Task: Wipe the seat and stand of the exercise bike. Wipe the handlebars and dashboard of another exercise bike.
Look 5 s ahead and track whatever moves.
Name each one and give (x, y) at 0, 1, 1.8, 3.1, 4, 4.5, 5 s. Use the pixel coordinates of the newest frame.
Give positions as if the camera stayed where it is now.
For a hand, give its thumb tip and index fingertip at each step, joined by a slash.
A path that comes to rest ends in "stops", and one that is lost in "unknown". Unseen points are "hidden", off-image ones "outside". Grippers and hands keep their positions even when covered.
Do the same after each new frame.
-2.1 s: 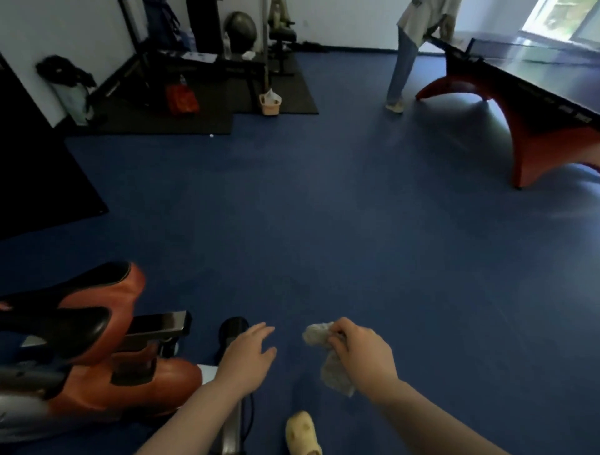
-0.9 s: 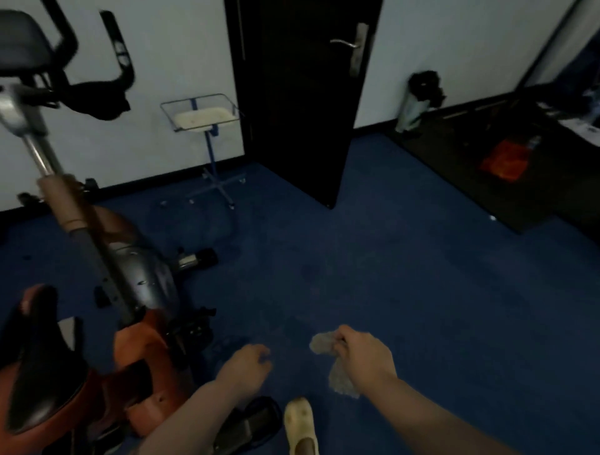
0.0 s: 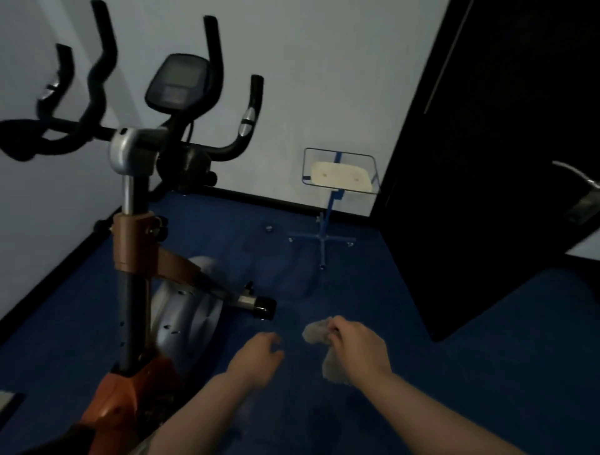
gray rag: (327, 347) (226, 135) (167, 165) (201, 156) (224, 186) (212, 125) (188, 142)
left hand: (282, 350)/(282, 340) (182, 210)/(182, 201) (176, 207)/(167, 191) (165, 184)/(158, 164) (177, 184)/(171, 156) (164, 136)/(160, 114) (177, 142)/(171, 123)
right hand: (334, 332)/(330, 328) (231, 119)/(230, 119) (181, 171)/(168, 166) (204, 163)/(202, 163) (220, 171)/(223, 169) (207, 113)/(208, 107) (177, 138)/(185, 136)

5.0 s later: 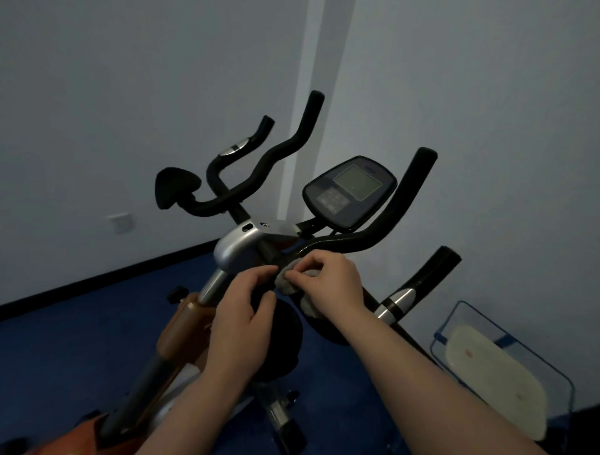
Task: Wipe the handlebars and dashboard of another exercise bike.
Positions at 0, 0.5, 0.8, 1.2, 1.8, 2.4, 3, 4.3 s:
gray rag: (293, 284) (304, 290) (320, 301) (373, 311) (411, 276) (475, 250) (434, 286) (289, 289)
left hand: (272, 291)/(280, 267) (276, 293)/(284, 266) (300, 297)/(313, 271) (353, 297)/(367, 274) (381, 307)/(394, 283) (379, 301)/(391, 273) (344, 297)/(353, 271) (257, 289)/(268, 268)
right hand: (285, 273)/(295, 274) (297, 304)/(296, 297) (313, 328)/(308, 320) (364, 338)/(351, 336) (427, 288)/(419, 279) (484, 254)/(486, 240) (445, 280)/(459, 270) (285, 284)/(289, 276)

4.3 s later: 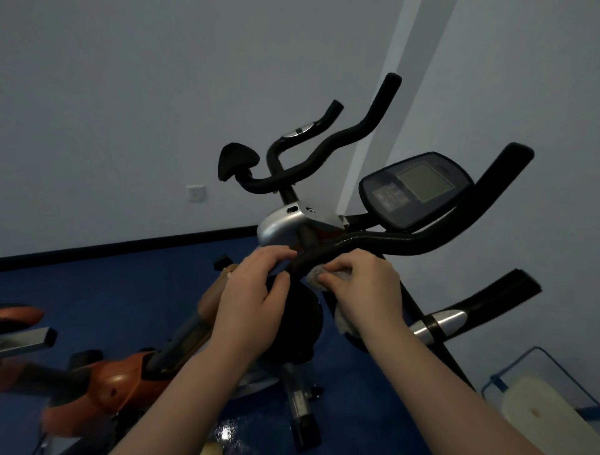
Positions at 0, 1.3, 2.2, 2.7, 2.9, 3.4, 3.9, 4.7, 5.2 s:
gray rag: (321, 281) (312, 237) (360, 239) (409, 241) (478, 235) (495, 162) (456, 206) (404, 249) (378, 240)
left hand: (285, 271)/(300, 252) (289, 235)/(305, 222) (341, 225)/(357, 215) (362, 221)/(380, 213) (379, 223)/(400, 215) (416, 227)/(438, 215) (408, 226)/(428, 216) (373, 234)/(392, 225) (364, 226)/(382, 219)
right hand: (318, 274)/(323, 266) (298, 263)/(288, 265) (371, 247)/(368, 226) (419, 243)/(421, 227) (495, 220)/(498, 202) (496, 174)/(506, 150) (455, 218)/(450, 202) (418, 244)/(418, 231) (384, 243)/(384, 225)

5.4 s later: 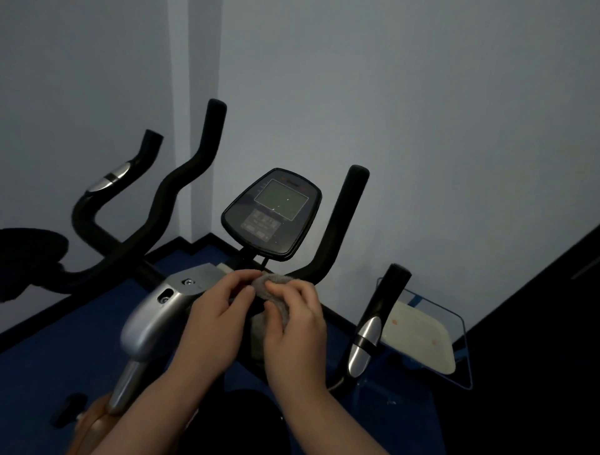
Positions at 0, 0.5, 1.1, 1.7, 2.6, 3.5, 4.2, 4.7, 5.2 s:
gray rag: (267, 296) (240, 321) (273, 380) (325, 338) (220, 318) (203, 304) (225, 269) (194, 265) (186, 275)
left hand: (251, 288)/(268, 274) (219, 328)/(234, 307) (223, 355)/(240, 342) (173, 339)/(194, 330) (150, 312)/(167, 301) (147, 312)/(166, 299) (136, 319)/(150, 303) (133, 319)/(143, 299) (125, 307)/(140, 290)
right hand: (268, 299)/(259, 280) (240, 336)/(227, 317) (270, 371)/(244, 376) (306, 317)/(289, 320) (206, 329)/(200, 323) (185, 306)/(189, 298) (217, 252)/(223, 242) (199, 268)/(193, 266) (153, 306)/(133, 273)

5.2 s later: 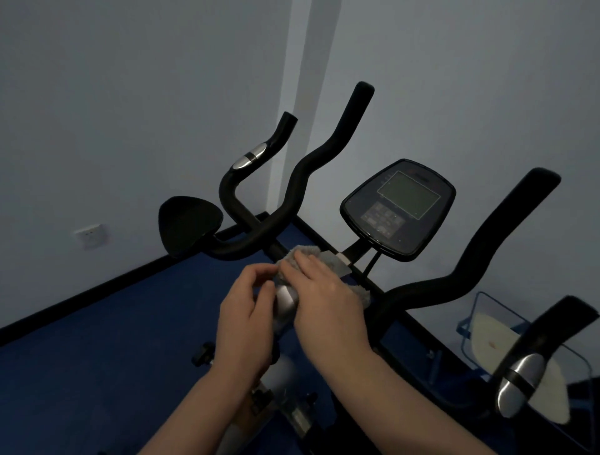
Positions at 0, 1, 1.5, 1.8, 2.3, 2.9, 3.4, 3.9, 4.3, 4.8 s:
gray rag: (323, 263) (331, 301) (349, 251) (391, 265) (387, 212) (380, 211) (378, 185) (425, 185) (401, 245) (364, 222)
left hand: (270, 283)/(285, 270) (289, 275)/(304, 262) (296, 257)/(311, 246) (330, 238)/(347, 229) (350, 236)/(360, 227) (357, 234)/(362, 229) (358, 236)/(363, 226) (353, 239)/(360, 229) (357, 239)/(362, 230) (361, 236)/(368, 231)
right hand: (293, 287)/(277, 252) (347, 280)/(334, 275) (368, 240)/(346, 218) (414, 245)/(400, 224) (398, 212)/(385, 201) (347, 250)/(348, 210) (350, 204)/(353, 176) (415, 210)/(415, 188) (405, 239)/(394, 228) (359, 212)/(359, 204)

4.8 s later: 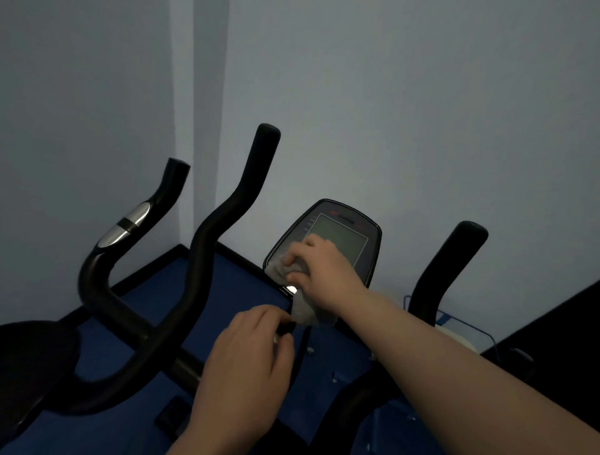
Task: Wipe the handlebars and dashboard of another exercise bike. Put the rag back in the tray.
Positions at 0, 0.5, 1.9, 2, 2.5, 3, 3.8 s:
gray rag: (294, 284) (337, 246) outside outside outside outside (558, 454)
left hand: (295, 327)/(302, 316) (288, 329)/(295, 314) outside outside outside outside (505, 418)/(498, 420)
right hand: (286, 273)/(285, 263) (341, 224)/(339, 218) outside outside outside outside (557, 441)/(543, 433)

